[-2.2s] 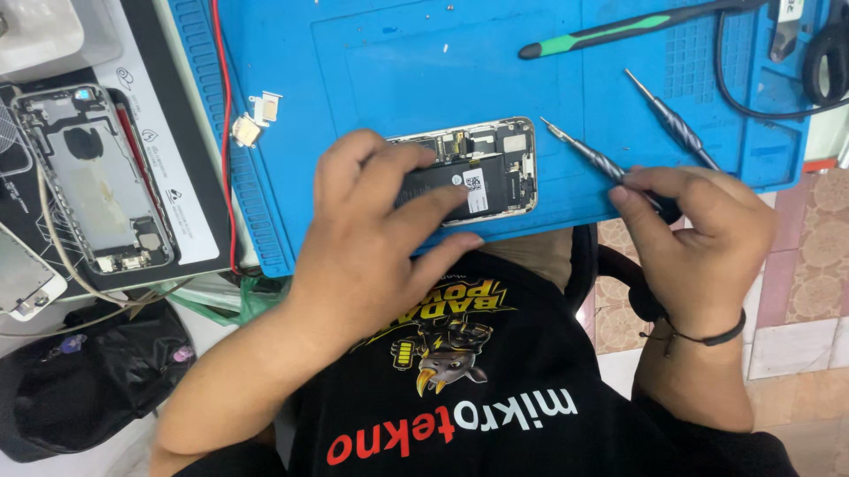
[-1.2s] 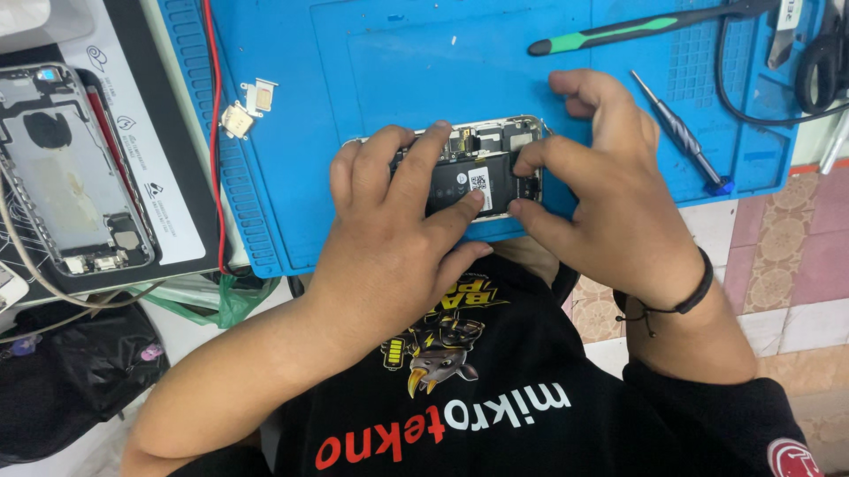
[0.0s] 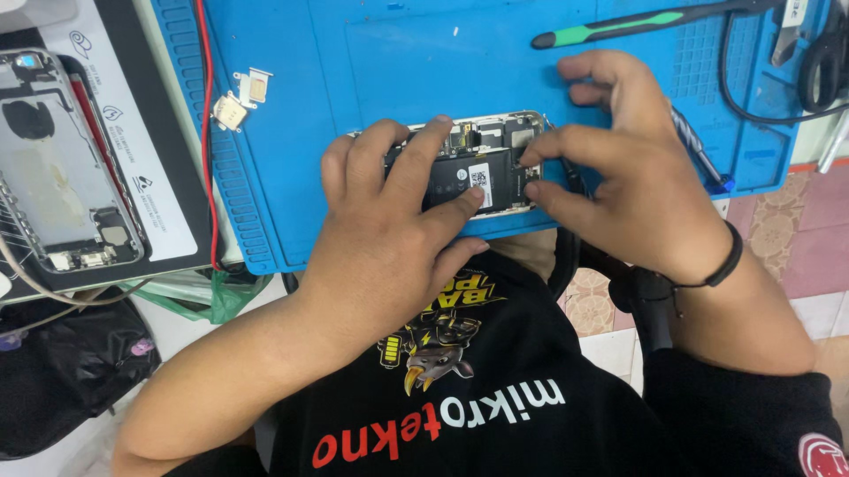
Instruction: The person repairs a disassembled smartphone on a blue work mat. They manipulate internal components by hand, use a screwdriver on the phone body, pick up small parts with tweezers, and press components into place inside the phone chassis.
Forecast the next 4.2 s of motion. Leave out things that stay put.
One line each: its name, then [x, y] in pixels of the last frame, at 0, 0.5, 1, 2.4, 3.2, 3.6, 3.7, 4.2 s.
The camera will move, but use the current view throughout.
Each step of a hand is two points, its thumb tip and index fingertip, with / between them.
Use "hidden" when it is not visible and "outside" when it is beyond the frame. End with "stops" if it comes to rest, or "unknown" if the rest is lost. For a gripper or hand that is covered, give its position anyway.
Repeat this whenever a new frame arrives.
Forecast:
right hand: [537, 194]/[534, 160] [531, 177]/[536, 156] [533, 187]/[535, 162] [530, 182]/[536, 158] stops

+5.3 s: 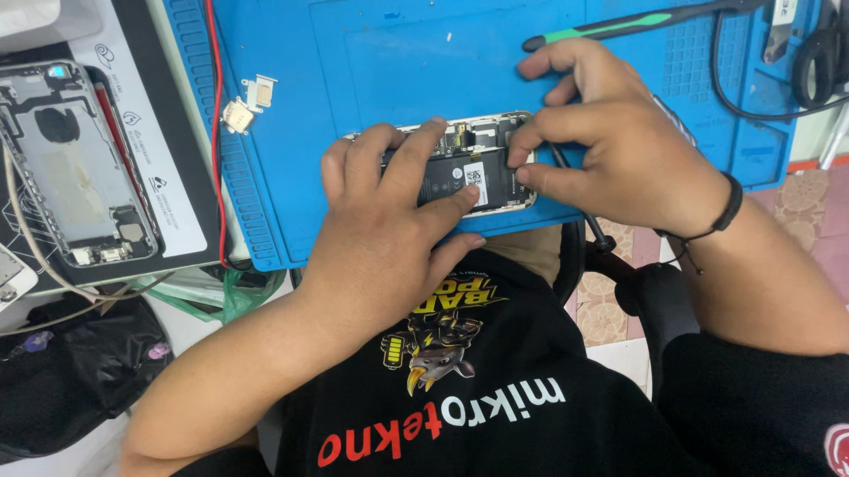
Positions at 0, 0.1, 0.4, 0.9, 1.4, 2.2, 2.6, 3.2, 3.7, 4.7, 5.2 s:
left hand: [474, 249]/[471, 199] [474, 249]/[471, 199] [474, 249]/[471, 199] [475, 250]/[473, 200] [488, 244]/[497, 191] [488, 236]/[492, 186] [487, 229]/[480, 179] [485, 233]/[476, 184] [485, 231]/[476, 184] [483, 233]/[479, 181] [495, 231]/[506, 167]
right hand: [525, 180]/[519, 160] [526, 178]/[521, 162] [527, 181]/[518, 163] [530, 181]/[530, 155] [589, 196]/[541, 171] [639, 141]/[526, 172] [668, 149]/[550, 163] [642, 153]/[523, 170] [578, 177]/[535, 169] [520, 171]/[520, 152] [523, 173]/[524, 154]

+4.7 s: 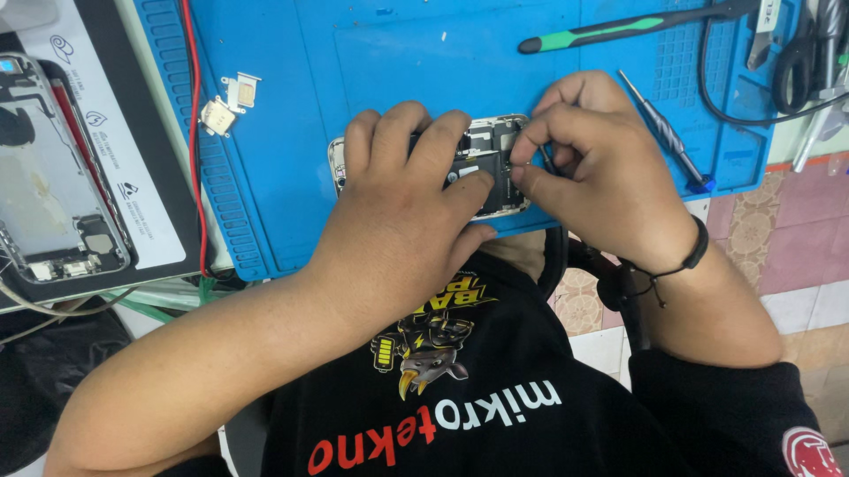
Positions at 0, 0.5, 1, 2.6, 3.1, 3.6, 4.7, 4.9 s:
tiny metal bracket: hidden hidden hidden [348, 32] [362, 34] [377, 36] stops
left hand: [483, 241]/[480, 188] [494, 239]/[507, 174] [505, 226]/[506, 176] [474, 360]/[474, 302] [482, 318]/[473, 268] [455, 288]/[442, 231] [458, 241]/[453, 197] [459, 242]/[453, 196]
right hand: [518, 176]/[519, 158] [521, 178]/[523, 159] [523, 179]/[520, 153] [365, 37]/[372, 11] unknown

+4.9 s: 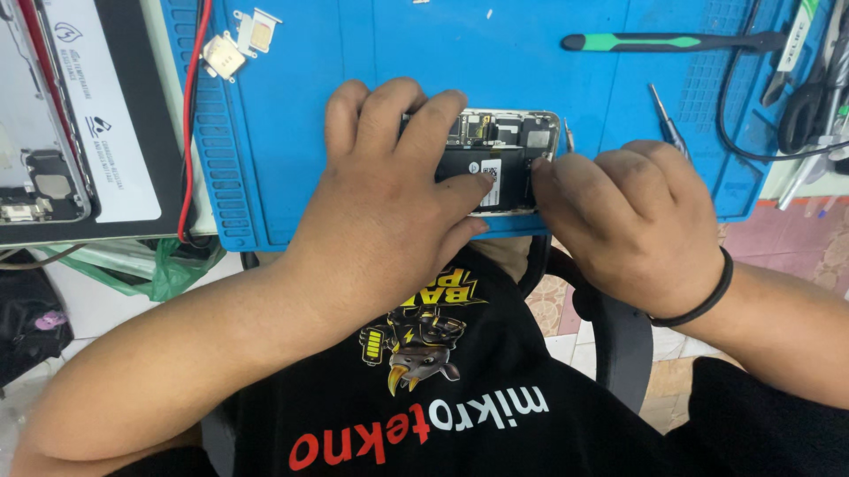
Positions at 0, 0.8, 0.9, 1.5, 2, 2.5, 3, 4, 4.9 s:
silver screwdriver with black cap: [569, 138] [586, 189] [606, 175] [634, 160] stops
left hand: [480, 237]/[482, 187] [487, 215]/[515, 186] [488, 214]/[520, 185] [480, 203]/[518, 172] [469, 210]/[510, 176] [464, 211]/[492, 189] [471, 211]/[511, 177] [474, 214]/[506, 184] [497, 233]/[527, 193]
right hand: [558, 186]/[538, 171] [587, 208]/[606, 188] [600, 193]/[623, 176] [577, 196]/[545, 157] [552, 194]/[531, 161] [572, 182]/[564, 176] [559, 188]/[539, 163] [556, 195]/[536, 165] outside

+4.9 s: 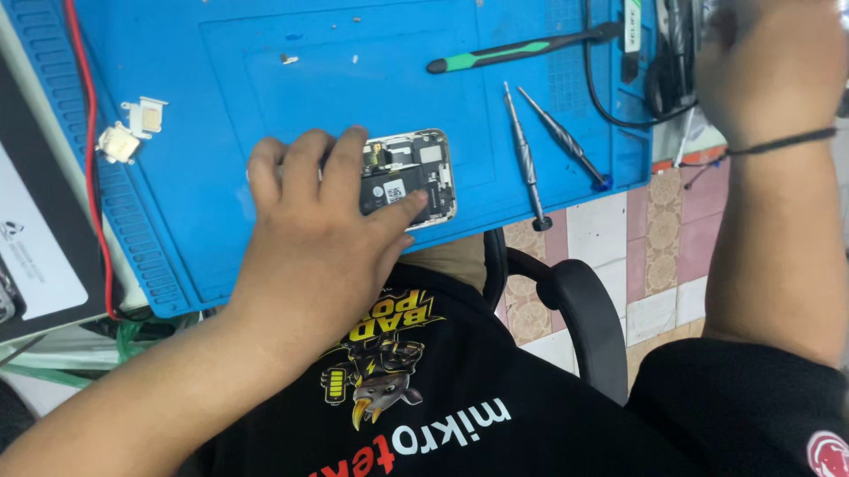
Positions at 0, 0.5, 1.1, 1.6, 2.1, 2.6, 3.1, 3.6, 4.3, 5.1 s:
opened smartphone with black battery: [356, 187] [363, 187] [366, 185] [365, 181] [370, 175] [380, 167] stops
left hand: [403, 243]/[418, 201] [413, 245]/[424, 200] [407, 239]/[422, 196] [400, 234]/[439, 188] [403, 229]/[442, 182] [410, 223]/[450, 179] [415, 220]/[452, 176] stops
right hand: [729, 45]/[722, 40] [726, 20]/[714, 46] [658, 49]/[664, 71] [665, 112]/[684, 125] [484, 212]/[525, 205] [476, 209]/[501, 216] [474, 209]/[498, 234] [472, 195]/[507, 194] [471, 197]/[509, 196] [467, 202]/[502, 199]

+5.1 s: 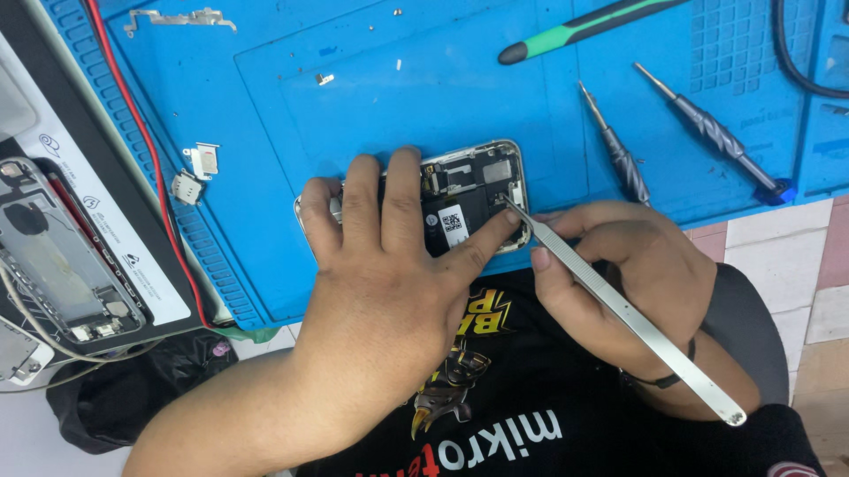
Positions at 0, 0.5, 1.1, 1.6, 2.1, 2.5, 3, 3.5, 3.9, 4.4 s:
long metal tweezers: [624, 310] [655, 301] [651, 289] [629, 303] [686, 294] [678, 290] [686, 282] [657, 297] [665, 293] [639, 170]
small black rectangular vibration module: [502, 221] [502, 221] [502, 221] [502, 221] [502, 221] [502, 221] [502, 221] [502, 222] [501, 226] [441, 149]
left hand: [468, 272]/[512, 215] [468, 273]/[512, 215] [467, 273]/[512, 212] [465, 276]/[512, 212] [468, 284]/[469, 223] [463, 284]/[456, 223] [490, 280]/[480, 214] [518, 263]/[487, 196] [513, 278]/[480, 201] outside/[492, 424]
right hand: [531, 247]/[578, 249] [539, 234]/[586, 239] [539, 237]/[584, 232] [534, 247]/[581, 249] [556, 239]/[607, 235] [556, 239]/[599, 242] [572, 241]/[610, 245] [563, 264]/[596, 240] [570, 257]/[613, 249] [524, 156]/[577, 130]

